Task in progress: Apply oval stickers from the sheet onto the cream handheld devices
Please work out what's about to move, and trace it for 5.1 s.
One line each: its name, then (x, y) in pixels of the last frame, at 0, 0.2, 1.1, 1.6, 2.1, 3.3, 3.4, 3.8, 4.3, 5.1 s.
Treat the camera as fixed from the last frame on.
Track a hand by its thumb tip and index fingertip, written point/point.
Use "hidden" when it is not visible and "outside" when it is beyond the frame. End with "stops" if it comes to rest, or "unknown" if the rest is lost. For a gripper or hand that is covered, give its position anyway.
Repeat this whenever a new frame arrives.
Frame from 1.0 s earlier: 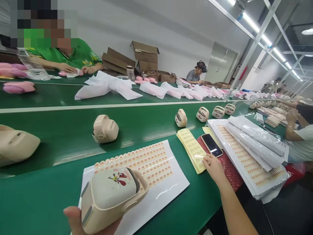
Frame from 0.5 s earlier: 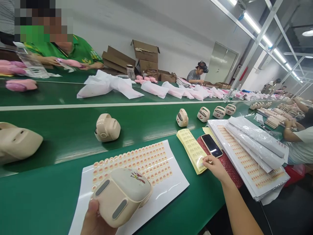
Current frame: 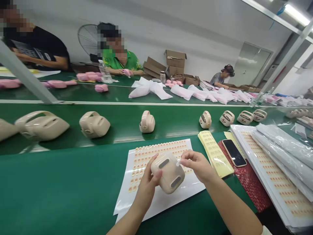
cream handheld device with handle: (168, 172) (167, 172) (166, 173) (148, 173) (141, 172) (147, 165) (147, 165) (146, 165) (146, 165) (160, 171)
left hand: (160, 165)/(158, 155) (160, 167)/(158, 155) (159, 167)/(157, 156) (129, 164)/(143, 156) (127, 164)/(140, 155) (130, 167)/(144, 152) (131, 167)/(145, 152) (132, 167)/(145, 153) (129, 169)/(144, 154) (164, 185)/(152, 156)
right hand: (179, 162)/(183, 163) (169, 165)/(174, 167) (168, 168)/(169, 170) unknown

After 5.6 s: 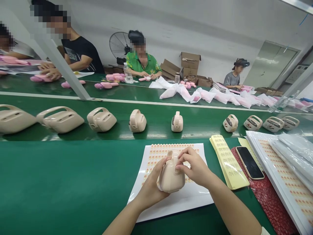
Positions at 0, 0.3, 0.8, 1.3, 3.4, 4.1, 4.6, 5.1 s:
cream handheld device with handle: (172, 174) (170, 173) (173, 182) (196, 124) (212, 124) stops
cream handheld device with handle: (177, 122) (177, 122) (177, 122) (177, 122) hidden (167, 173) (163, 172) (175, 179)
left hand: (174, 189)/(168, 159) (176, 188)/(165, 157) (175, 201)/(166, 161) (179, 186)/(181, 172) unknown
right hand: (177, 167)/(177, 169) (176, 174)/(170, 168) (178, 156)/(175, 156) (203, 122)/(208, 124) (243, 169)/(243, 173) (172, 168)/(176, 170) (171, 168)/(174, 173) (188, 175)/(187, 179)

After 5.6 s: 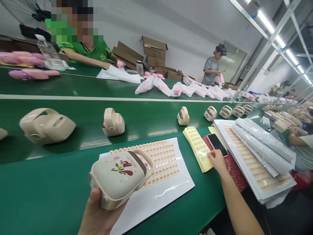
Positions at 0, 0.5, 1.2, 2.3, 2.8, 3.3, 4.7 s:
cream handheld device with handle: (120, 178) (113, 174) (111, 174) (118, 176) (127, 172) (141, 175) (142, 185)
left hand: (92, 182)/(101, 162) (88, 176)/(111, 157) (94, 178)/(113, 163) (106, 178)/(127, 159) (136, 185)/(117, 158) (149, 187)/(141, 162) (152, 204)/(140, 164)
right hand: (210, 152)/(211, 155) (168, 144)/(165, 140) (134, 165)/(139, 168) (135, 167)/(144, 146) (166, 142)/(164, 142) (148, 167)/(147, 169) (152, 163)/(157, 161)

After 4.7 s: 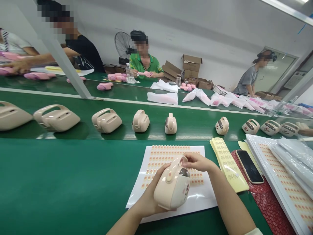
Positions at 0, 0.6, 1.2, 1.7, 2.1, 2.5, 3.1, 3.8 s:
cream handheld device with handle: (173, 185) (197, 123) (204, 125) stops
cream handheld device with handle: (171, 124) (171, 124) (172, 126) (163, 174) (163, 172) (163, 171) (171, 174) (166, 171)
left hand: (176, 207)/(171, 163) (176, 196)/(183, 180) (170, 171)/(171, 163) (144, 171)/(160, 158) unknown
right hand: (181, 166)/(184, 165) (199, 121)/(200, 120) (175, 123)/(178, 126) (182, 172)/(180, 177) (235, 173)/(235, 175) (232, 169)/(233, 173) (175, 169)/(180, 170) (197, 168)/(198, 169)

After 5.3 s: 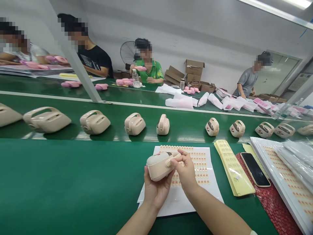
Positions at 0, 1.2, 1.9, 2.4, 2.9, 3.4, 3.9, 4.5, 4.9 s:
cream handheld device with handle: (162, 166) (163, 165) (177, 175) (177, 175) (177, 172) (175, 173) (176, 174) (161, 168) (162, 168)
left hand: (149, 166)/(160, 152) (151, 166)/(163, 153) (176, 183)/(177, 164) (178, 186)/(176, 165) (178, 184)/(175, 163) (178, 183)/(175, 165) (177, 185)/(174, 167) (149, 165)/(166, 160) (149, 165)/(163, 157)
right hand: (170, 161)/(173, 164) (192, 148)/(192, 150) (181, 166)/(181, 167) (180, 167)/(181, 168) (181, 163)/(177, 149) (175, 167)/(177, 148) (181, 159)/(176, 150) (176, 171)/(173, 168) (177, 169)/(170, 167)

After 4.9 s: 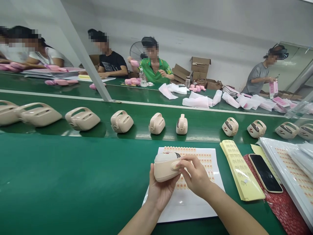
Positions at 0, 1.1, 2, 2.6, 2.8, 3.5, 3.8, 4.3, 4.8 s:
cream handheld device with handle: (168, 166) (156, 166) (161, 166) (168, 166) (168, 166) (169, 167) (169, 169) (171, 167) (208, 141)
left hand: (155, 163)/(169, 156) (151, 173)/(151, 157) (150, 170)/(157, 156) (156, 164)/(167, 153) (155, 165)/(168, 153) (156, 166)/(168, 153) (157, 167)/(171, 155) (158, 166)/(171, 155) (185, 179)/(186, 171)
right hand: (183, 168)/(175, 166) (177, 166)/(178, 162) (176, 169)/(185, 165) (180, 164)/(184, 159) (180, 164)/(183, 160) (179, 167)/(181, 158) (173, 174)/(175, 156) (182, 156)/(180, 154) (210, 135)/(214, 139)

